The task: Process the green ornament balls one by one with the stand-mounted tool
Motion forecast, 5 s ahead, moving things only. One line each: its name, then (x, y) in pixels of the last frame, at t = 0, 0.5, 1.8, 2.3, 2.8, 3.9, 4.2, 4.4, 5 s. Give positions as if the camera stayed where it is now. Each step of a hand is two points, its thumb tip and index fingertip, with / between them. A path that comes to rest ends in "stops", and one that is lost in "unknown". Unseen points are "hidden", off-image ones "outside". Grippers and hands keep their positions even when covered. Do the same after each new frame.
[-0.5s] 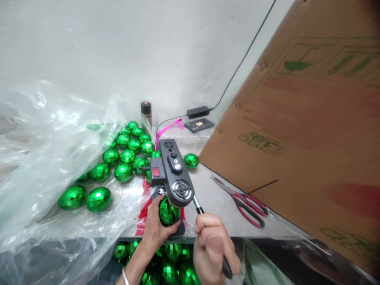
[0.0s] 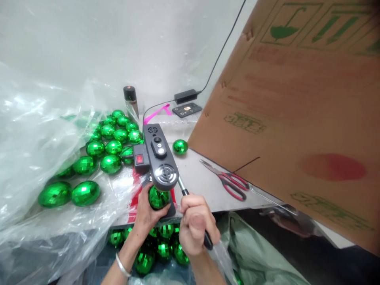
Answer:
green faceted ornament ball: (85, 193) (85, 193) (85, 193) (85, 193) (111, 191) (160, 196) stops
left hand: (166, 202)/(152, 184) (166, 203)/(153, 184) (171, 209)/(157, 183) unknown

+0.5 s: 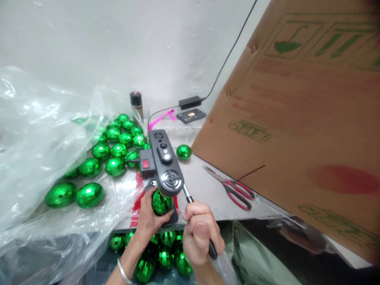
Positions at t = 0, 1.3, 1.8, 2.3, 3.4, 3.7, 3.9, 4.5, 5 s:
green faceted ornament ball: (90, 195) (90, 195) (90, 195) (115, 193) (163, 202) stops

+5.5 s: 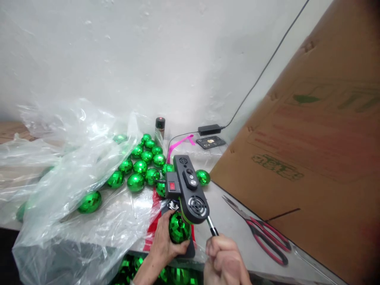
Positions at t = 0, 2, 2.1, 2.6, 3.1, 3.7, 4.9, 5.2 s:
green faceted ornament ball: (136, 183) (144, 206) (148, 213) (170, 223) (176, 222) (173, 227) stops
drill press lever with black grip: (223, 253) hidden (232, 246) (233, 252) stops
left hand: (182, 240)/(172, 211) (140, 200)/(145, 195) (144, 206)/(149, 203) (173, 227)/(159, 210) (180, 234)/(167, 208) (177, 236)/(164, 211) stops

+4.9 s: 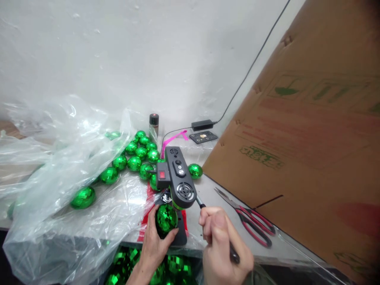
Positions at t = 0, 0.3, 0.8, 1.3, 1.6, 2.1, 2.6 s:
drill press lever with black grip: (217, 229) (216, 228) (217, 234) (212, 237) stops
left hand: (171, 225)/(158, 205) (170, 226)/(158, 206) (177, 230)/(167, 204) stops
right hand: (218, 211)/(205, 244) (218, 212)/(204, 243) (215, 218)/(203, 245) (213, 230)/(199, 252) (210, 232)/(198, 251) (208, 234)/(197, 250) (212, 233)/(199, 253)

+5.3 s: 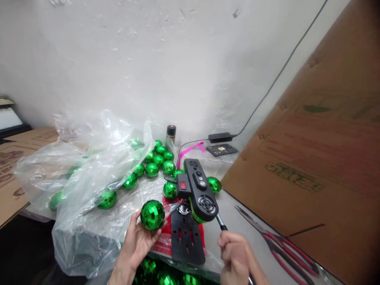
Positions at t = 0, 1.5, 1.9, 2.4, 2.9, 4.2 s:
green faceted ornament ball: (153, 215) (186, 230) (189, 232) stops
drill press lever with black grip: (234, 249) (242, 251) (243, 251) (239, 256) (237, 258) (236, 258)
left hand: (144, 208)/(153, 209) (187, 241)/(178, 214) (189, 242)/(180, 215) (191, 244)/(183, 216) stops
right hand: (233, 240)/(221, 266) (237, 235)/(226, 255) (237, 235)/(227, 256) (236, 244)/(224, 268) (236, 251)/(220, 269) (239, 249)/(221, 270)

